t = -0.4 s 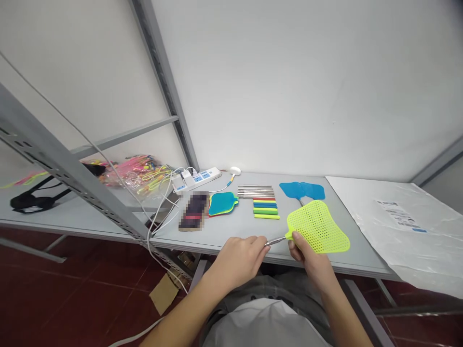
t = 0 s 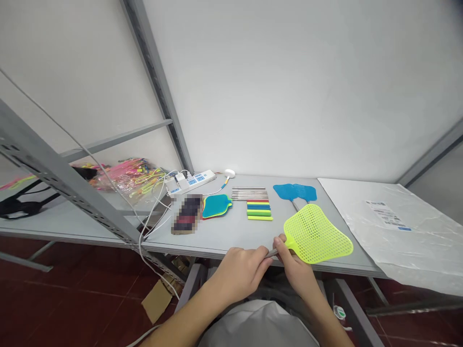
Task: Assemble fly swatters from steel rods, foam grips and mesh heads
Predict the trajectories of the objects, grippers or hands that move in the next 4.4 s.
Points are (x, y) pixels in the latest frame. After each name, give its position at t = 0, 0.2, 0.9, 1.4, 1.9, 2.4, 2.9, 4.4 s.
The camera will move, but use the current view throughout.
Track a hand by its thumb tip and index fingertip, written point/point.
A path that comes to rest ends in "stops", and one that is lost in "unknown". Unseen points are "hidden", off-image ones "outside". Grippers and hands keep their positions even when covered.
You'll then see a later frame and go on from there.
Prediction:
neon yellow mesh swatter head: (317, 235) (314, 231) (242, 183) (240, 186) (235, 213) (204, 199) (180, 199) (213, 190)
steel rod with blue foam grip: (269, 254) (268, 252) (260, 236) (277, 237) hidden hidden hidden hidden
blue mesh swatter head: (216, 205) (216, 205) (216, 205) (216, 205) (216, 205) (216, 205) (216, 201) (252, 194)
left hand: (269, 260)/(264, 262) (269, 259)/(266, 264) (252, 222)/(260, 225) (254, 203)/(268, 211) (249, 226)/(262, 228) (206, 211)/(209, 211) (197, 210)/(165, 217) (259, 212)/(254, 200)
right hand: (275, 240)/(275, 250) (275, 239)/(275, 245) (259, 245)/(256, 250) (273, 242)/(275, 252) (253, 238)/(251, 246) (269, 220)/(269, 223) (230, 211)/(223, 209) unknown

